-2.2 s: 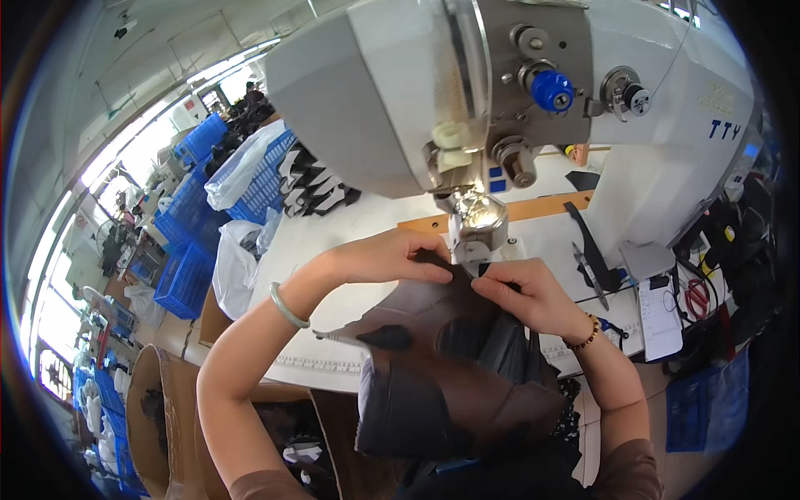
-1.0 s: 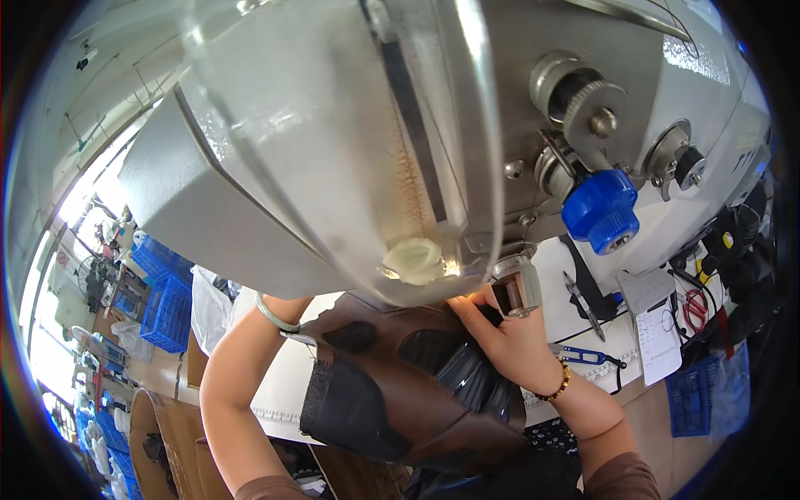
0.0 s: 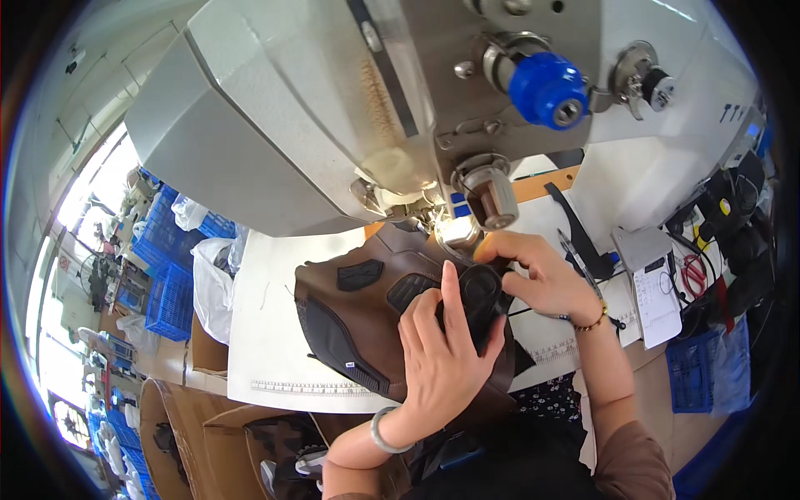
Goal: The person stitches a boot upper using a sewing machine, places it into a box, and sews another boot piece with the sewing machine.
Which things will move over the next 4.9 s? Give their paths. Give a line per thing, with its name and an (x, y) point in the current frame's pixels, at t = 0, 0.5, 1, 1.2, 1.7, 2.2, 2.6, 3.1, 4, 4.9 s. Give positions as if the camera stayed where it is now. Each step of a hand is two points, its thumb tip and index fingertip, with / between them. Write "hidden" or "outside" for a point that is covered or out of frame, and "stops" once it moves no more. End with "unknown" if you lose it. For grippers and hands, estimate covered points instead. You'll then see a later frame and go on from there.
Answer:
brown and black leather boot upper: (398, 319) (397, 318) (441, 339) (430, 331) (410, 323) (412, 329) (403, 323) (393, 311) (380, 303) (346, 277)
left hand: (494, 319)/(448, 266) (493, 336)/(458, 281) (427, 386)/(379, 382) (430, 388)/(378, 383) (354, 364)/(317, 327) (351, 351)/(317, 314) (332, 334)/(302, 293) (312, 306)/(294, 258) (300, 207)/(327, 209) (405, 281)/(417, 243)
right hand: (502, 268)/(482, 262) (459, 271)/(491, 264) (455, 258)/(460, 279) (459, 263)/(458, 282) (436, 265)/(444, 288) (443, 263)/(453, 287) (441, 266)/(457, 286) (438, 282)/(455, 292) (439, 286)/(452, 286) (421, 287)/(429, 274)

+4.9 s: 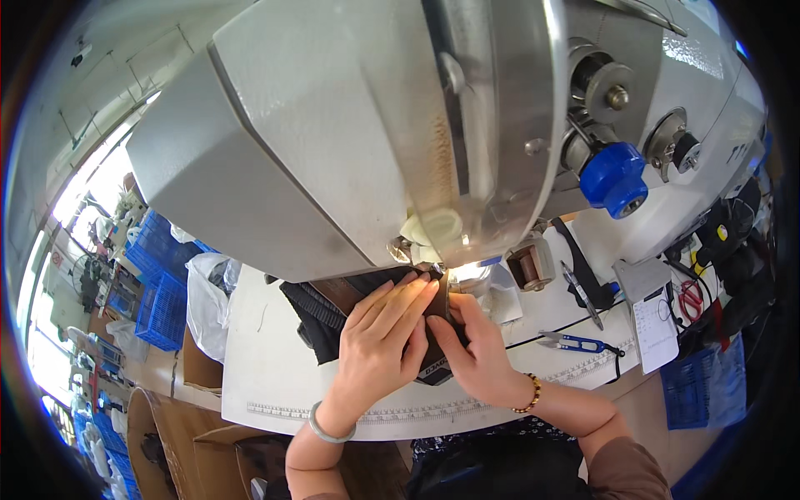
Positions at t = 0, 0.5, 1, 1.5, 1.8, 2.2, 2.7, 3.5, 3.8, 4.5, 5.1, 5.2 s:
brown and black leather boot upper: (356, 312) (385, 324) (382, 311) (397, 307) (396, 308) (419, 311) (428, 313) (405, 293) (408, 288) (405, 285) (415, 295) (414, 293)
left hand: (416, 317)/(430, 281) (478, 362)/(457, 308) (431, 364)/(444, 327) (451, 368)/(450, 328) (447, 365)/(452, 325) (432, 340)/(445, 299) (423, 315)/(439, 289) (419, 286)/(426, 285) (419, 287)/(426, 280) (418, 277)/(432, 286) (415, 279)/(424, 283) (414, 278)/(423, 283)
right hand: (431, 323)/(439, 310) (467, 310)/(463, 304) (484, 335)/(463, 325) (483, 334)/(476, 327) (494, 331)/(483, 324) (485, 312)/(471, 304) (476, 242)/(466, 231) (475, 247)/(467, 242) (472, 247)/(462, 242) (484, 246)/(483, 245) (470, 233)/(469, 204) (471, 233)/(470, 203)

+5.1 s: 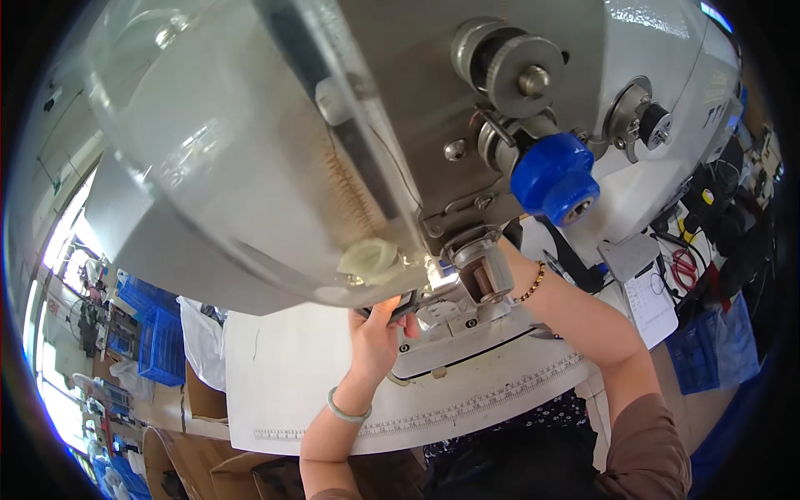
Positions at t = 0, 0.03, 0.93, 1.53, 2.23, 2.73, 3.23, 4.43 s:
brown and black leather boot upper: (394, 306) (393, 305) (351, 317) (357, 308) (342, 341) (350, 355) (338, 347) (361, 353)
left hand: (391, 291)/(401, 293) (390, 290)/(401, 293) (383, 316)/(379, 292) (370, 298)/(368, 272) (400, 330)/(387, 307) (402, 324)/(399, 304) (391, 318)/(385, 287) (385, 304)/(351, 297)
right hand: (442, 237)/(437, 207) (442, 237)/(438, 206) (468, 276)/(459, 266) (433, 318)/(419, 309) (446, 318)/(422, 307) (457, 314)/(440, 312) (451, 314)/(435, 303) (393, 323)/(398, 338)

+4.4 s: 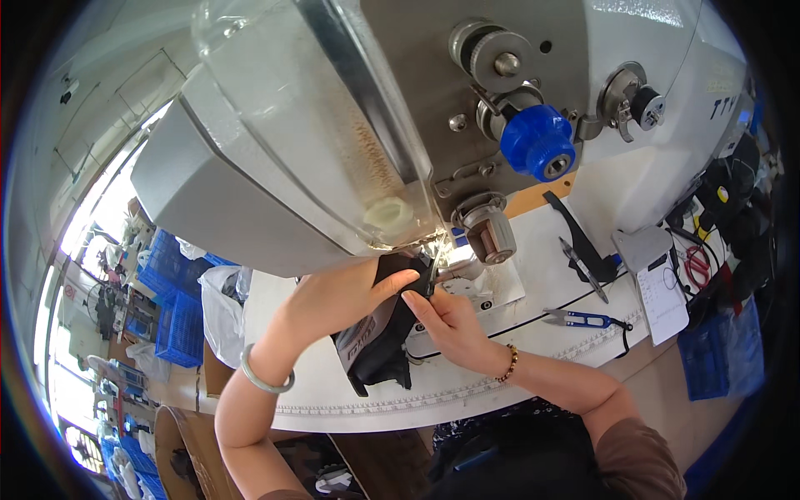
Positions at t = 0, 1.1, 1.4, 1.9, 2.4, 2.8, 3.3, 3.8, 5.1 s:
brown and black leather boot upper: (378, 327) (397, 350) (397, 349) (391, 353) (394, 346) stops
blue-handled thread snips: (580, 319) (580, 319) (580, 319) (566, 297) (513, 294) (497, 291) (495, 281) (470, 272) (464, 313)
left hand: (403, 280)/(371, 273) (444, 295)/(418, 259) (441, 296)/(415, 264) (432, 290)/(416, 266) (430, 284)/(415, 270) (423, 288)/(411, 269) (429, 291)/(413, 270) (410, 243)/(422, 247) (428, 265)/(423, 264)
right hand: (410, 298)/(414, 315) (445, 324)/(446, 310) (540, 327)/(543, 311) (564, 307)/(565, 297) (485, 307)/(486, 285) (481, 305)/(477, 279) (482, 297)/(465, 267) (480, 288)/(469, 264) (434, 320)/(440, 310)

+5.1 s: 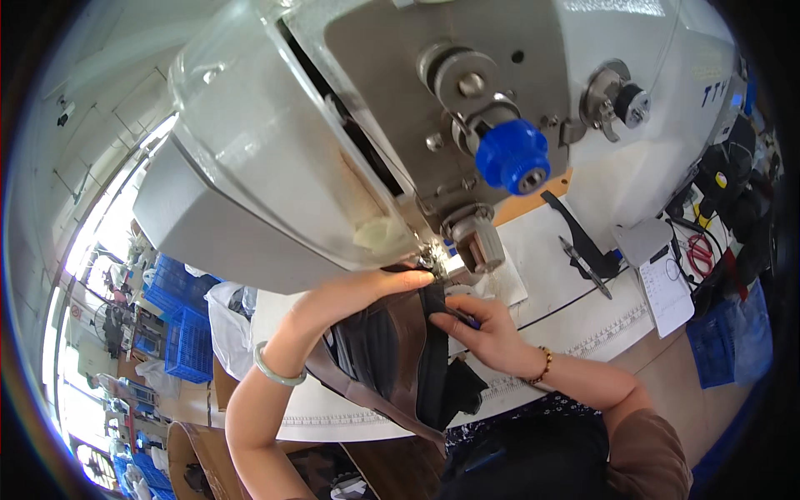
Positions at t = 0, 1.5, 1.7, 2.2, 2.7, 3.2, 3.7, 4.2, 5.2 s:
brown and black leather boot upper: (394, 352) (388, 347) (396, 344) (487, 361) (498, 359) (494, 357) (491, 351) (488, 349) (397, 342)
blue-handled thread snips: (465, 319) (535, 304) (576, 297) stops
left hand: (427, 273)/(423, 273) (403, 272)/(397, 253) (402, 275)/(406, 273) (424, 305)/(441, 299) (446, 301)/(443, 290) (442, 298)/(442, 287) (437, 292)/(435, 279) (442, 284)/(438, 265) (357, 273)/(367, 242)
right hand: (436, 326)/(442, 316) (536, 322)/(534, 293) (535, 315)/(536, 289) (474, 263)/(508, 274) (469, 261)/(496, 279) (468, 260)/(493, 273) (468, 254)/(496, 265) (470, 243)/(486, 252) (453, 296)/(460, 312)

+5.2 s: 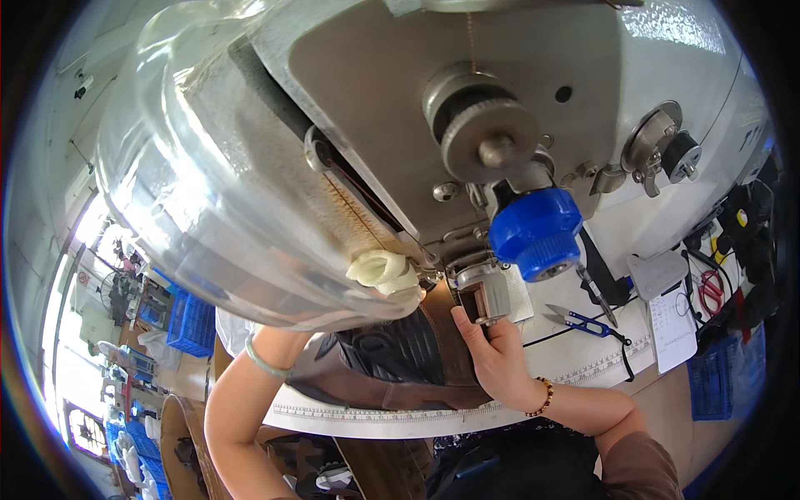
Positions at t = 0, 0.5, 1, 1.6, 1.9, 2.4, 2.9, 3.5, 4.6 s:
brown and black leather boot upper: (394, 352) (391, 348) (399, 347) (402, 344) (408, 345) (409, 355) (393, 357) (390, 352) (386, 351)
left hand: (360, 280)/(375, 245) (405, 284)/(401, 230) (419, 281)/(410, 234) (361, 275)/(355, 258) (385, 352)/(370, 329) (430, 323)/(425, 287) (455, 325)/(455, 300) (449, 326)/(444, 301) (444, 347)/(446, 308)
right hand: (456, 313)/(462, 329) (451, 308)/(454, 324) (450, 302)/(446, 317) (458, 314)/(452, 319) (448, 316)/(440, 315) (446, 310)/(440, 311) (468, 309)/(455, 306) (460, 320)/(452, 318) (457, 339)/(446, 330)

